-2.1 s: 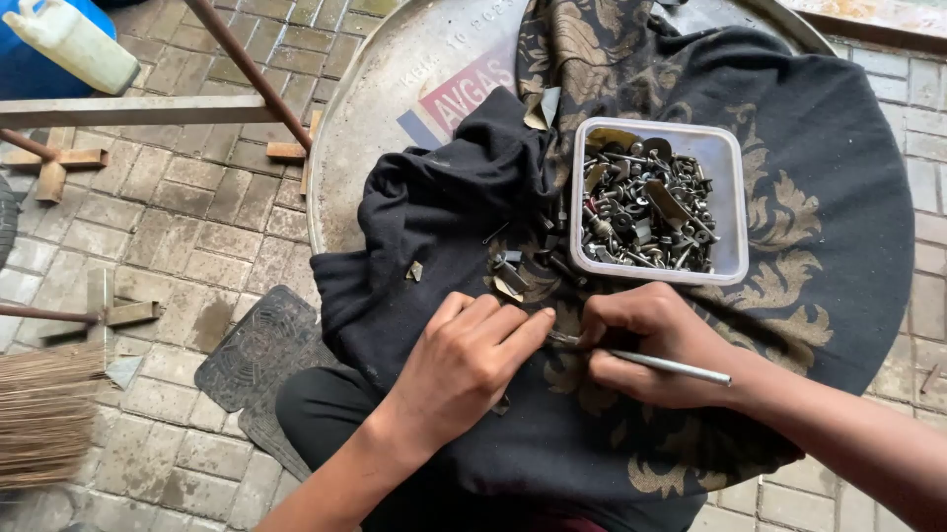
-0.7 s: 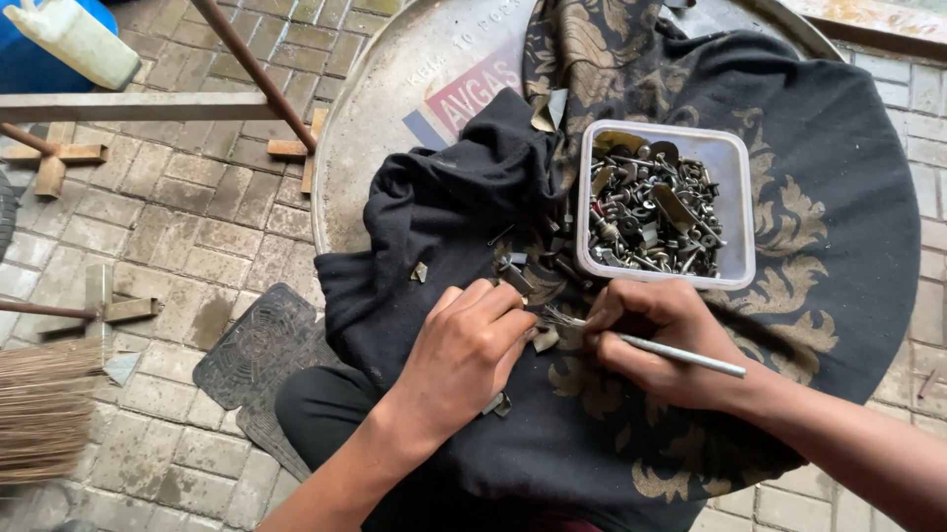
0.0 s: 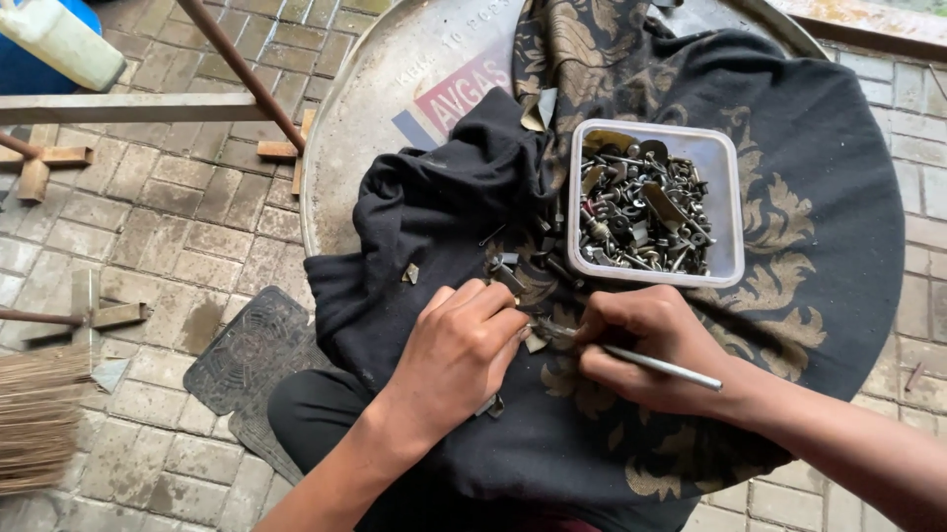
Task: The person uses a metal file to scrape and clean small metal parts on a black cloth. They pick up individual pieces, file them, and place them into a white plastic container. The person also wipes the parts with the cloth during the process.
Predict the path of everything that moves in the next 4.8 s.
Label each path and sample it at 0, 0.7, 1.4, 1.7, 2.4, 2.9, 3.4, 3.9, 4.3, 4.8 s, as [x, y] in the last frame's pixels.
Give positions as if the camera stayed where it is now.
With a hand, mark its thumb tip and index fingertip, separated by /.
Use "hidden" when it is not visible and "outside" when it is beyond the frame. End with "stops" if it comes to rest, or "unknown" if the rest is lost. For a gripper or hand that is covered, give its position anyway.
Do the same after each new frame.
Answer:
left hand: [525, 326]/[521, 334] [526, 328]/[515, 338] [527, 330]/[521, 333] [529, 332]/[525, 332] [529, 337]/[527, 334] [528, 338]/[529, 336] [527, 333]/[527, 333] [524, 322]/[505, 348] [516, 321]/[504, 348] [527, 329]/[524, 329]

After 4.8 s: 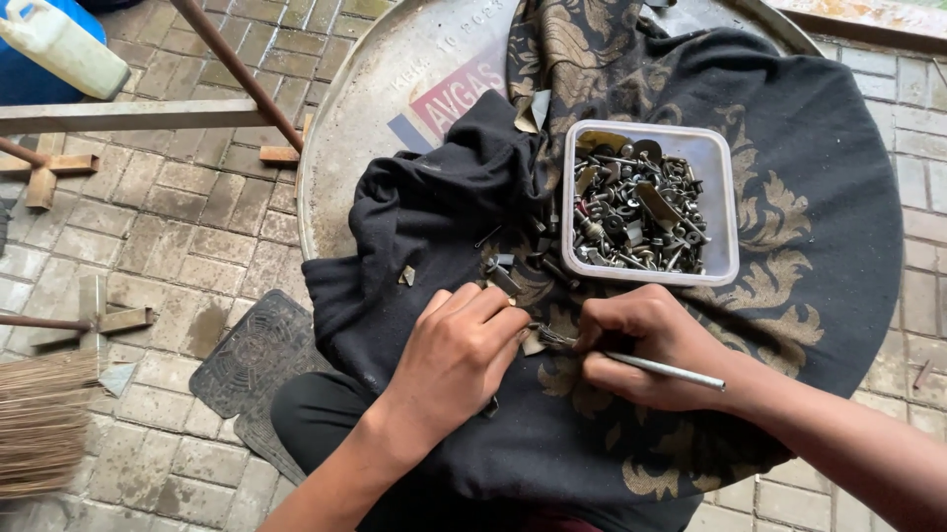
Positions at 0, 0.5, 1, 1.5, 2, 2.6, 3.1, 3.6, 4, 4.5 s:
left hand: [524, 329]/[521, 330] [525, 332]/[522, 326] [523, 327]/[510, 340] [519, 327]/[504, 346] [519, 335]/[515, 334] [520, 326]/[507, 340] [519, 327]/[505, 343] [519, 328]/[505, 344] [521, 334]/[518, 332] [520, 327]/[510, 340]
right hand: [586, 354]/[595, 365] [582, 332]/[591, 340] [581, 361]/[590, 369] [577, 353]/[586, 358] [581, 342]/[591, 353] [572, 353]/[582, 354] [577, 354]/[587, 357] [585, 360]/[594, 368] [577, 348]/[585, 356] [578, 338]/[586, 341]

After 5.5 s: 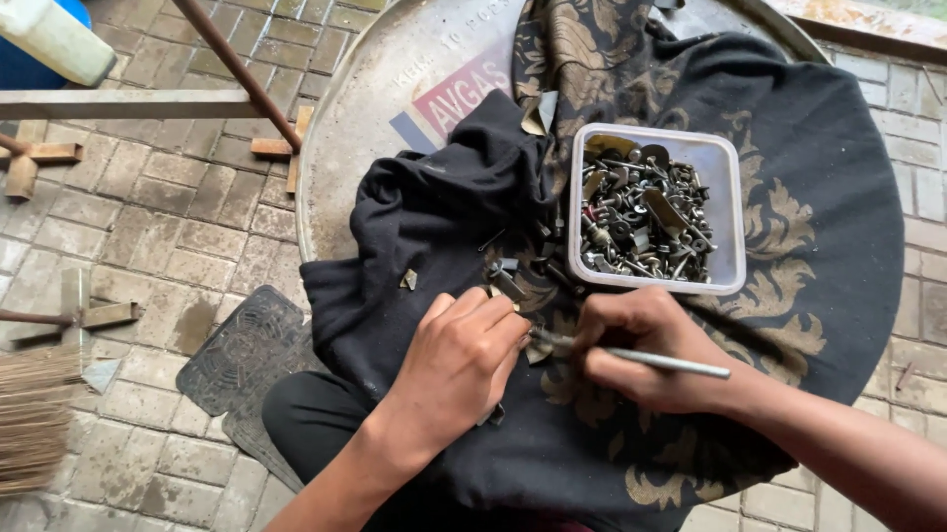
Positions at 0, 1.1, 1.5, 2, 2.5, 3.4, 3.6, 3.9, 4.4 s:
wire brush with thin silver metal handle: [633, 355] [636, 363] [654, 351] [639, 378] [628, 385] [636, 366] [649, 353] [656, 354] [643, 374]
right hand: [587, 351]/[589, 365] [593, 357]/[594, 359] [598, 339]/[606, 345] [589, 370]/[600, 379] [581, 374]/[596, 381] [596, 362]/[605, 368] [596, 347]/[608, 353] [597, 342]/[609, 350] [595, 363]/[602, 369]

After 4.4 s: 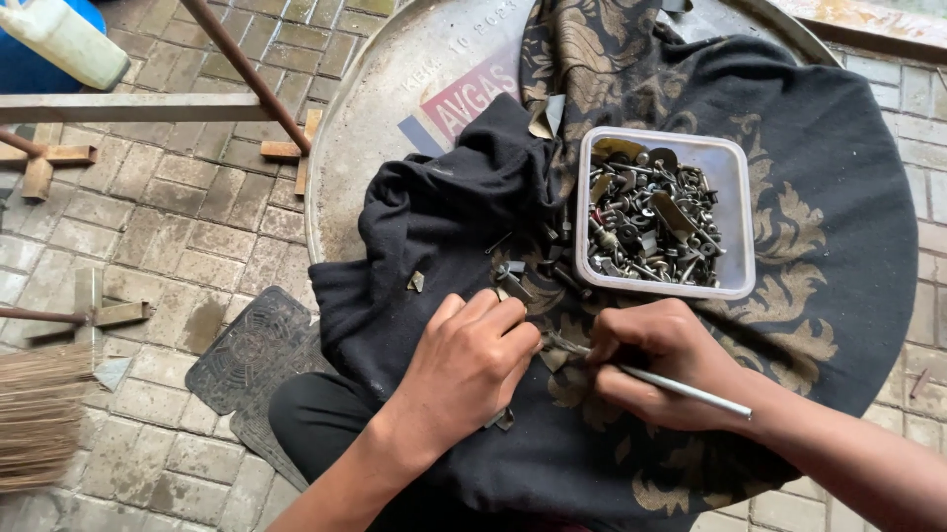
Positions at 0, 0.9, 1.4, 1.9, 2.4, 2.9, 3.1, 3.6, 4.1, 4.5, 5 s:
wire brush with thin silver metal handle: [650, 377] [652, 371] [644, 350] [648, 366] [661, 359] [656, 370] [657, 370] [657, 380] [655, 368] [649, 377] [645, 386]
left hand: [531, 337]/[511, 353] [540, 337]/[533, 338] [540, 334]/[535, 341] [539, 334]/[532, 343] [537, 338]/[536, 339] [542, 343]/[539, 336] [547, 345]/[540, 339] [540, 339]/[528, 350] [532, 334]/[525, 344] [519, 334]/[519, 352] [530, 336]/[518, 357]
right hand: [600, 365]/[608, 371] [601, 362]/[611, 368] [592, 340]/[600, 343] [593, 354]/[606, 355] [600, 347]/[604, 347] [608, 365]/[616, 371] [613, 365]/[614, 371] [603, 368]/[614, 375] [599, 352]/[611, 355] [593, 362]/[612, 367] [586, 367]/[602, 364]

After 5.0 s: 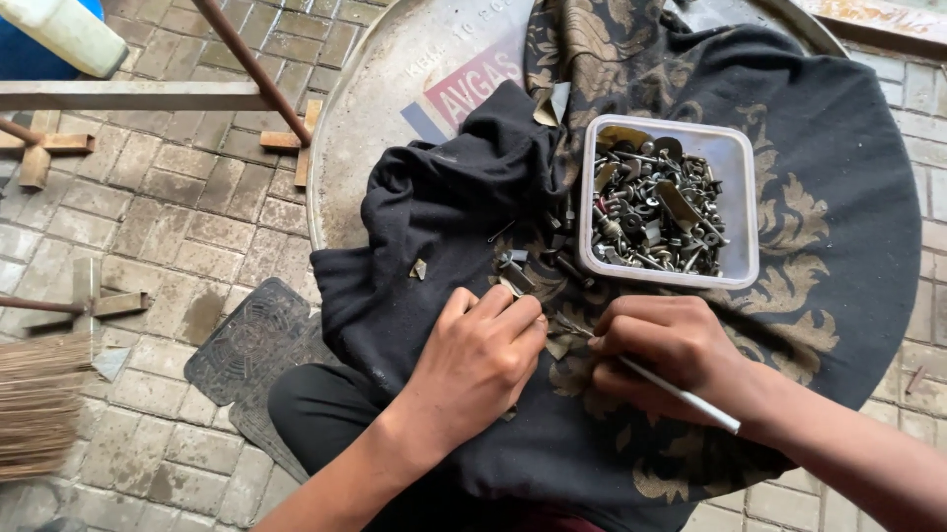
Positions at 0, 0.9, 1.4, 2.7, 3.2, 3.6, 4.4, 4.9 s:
wire brush with thin silver metal handle: [651, 375] [650, 371] [654, 377] [656, 346] [653, 354] [666, 350] [659, 360] [656, 356]
left hand: [535, 326]/[523, 347] [535, 330]/[524, 345] [535, 332]/[522, 347] [534, 333]/[522, 346] [537, 331]/[538, 328] [542, 328]/[536, 327] [545, 327]/[541, 324] [548, 324]/[545, 324]
right hand: [593, 357]/[609, 354] [594, 358]/[613, 347] [596, 363]/[615, 368] [603, 342]/[614, 348] [609, 351]/[617, 357] [605, 343]/[629, 345] [595, 353]/[632, 360] [596, 346]/[617, 350]

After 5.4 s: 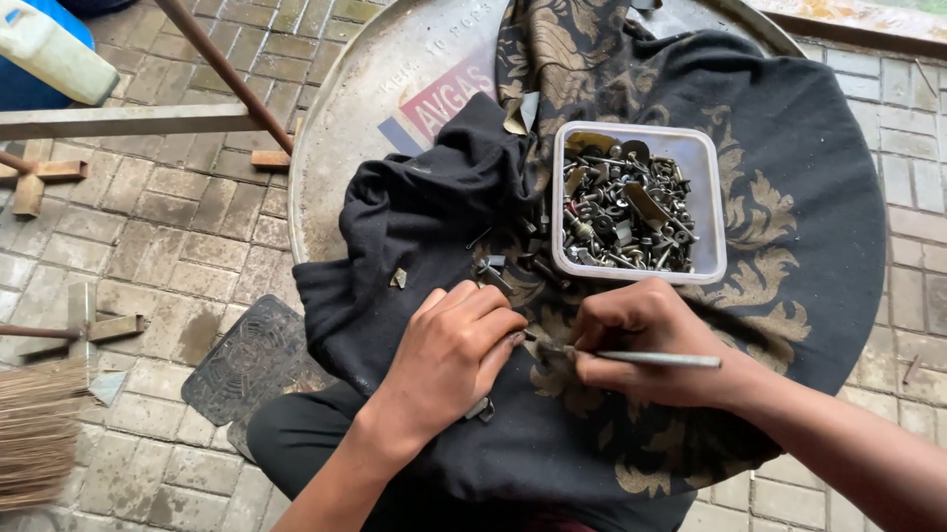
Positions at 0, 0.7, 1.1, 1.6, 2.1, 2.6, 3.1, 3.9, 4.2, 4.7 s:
wire brush with thin silver metal handle: [627, 356] [638, 326] [622, 349] [625, 361] [625, 358] [627, 357] [632, 350] [625, 356] [621, 371] [625, 366]
left hand: [523, 333]/[518, 328] [521, 345]/[517, 336] [517, 339]/[498, 349] [516, 341]/[493, 356] [517, 338]/[495, 352] [523, 335]/[516, 332] stops
right hand: [575, 357]/[595, 366] [578, 345]/[583, 339] [576, 351]/[579, 351] [568, 365]/[584, 362] [566, 360]/[587, 357] [580, 367]/[594, 360] [572, 354]/[586, 349] [573, 352]/[580, 349] [563, 365]/[589, 362] [569, 354]/[585, 355]

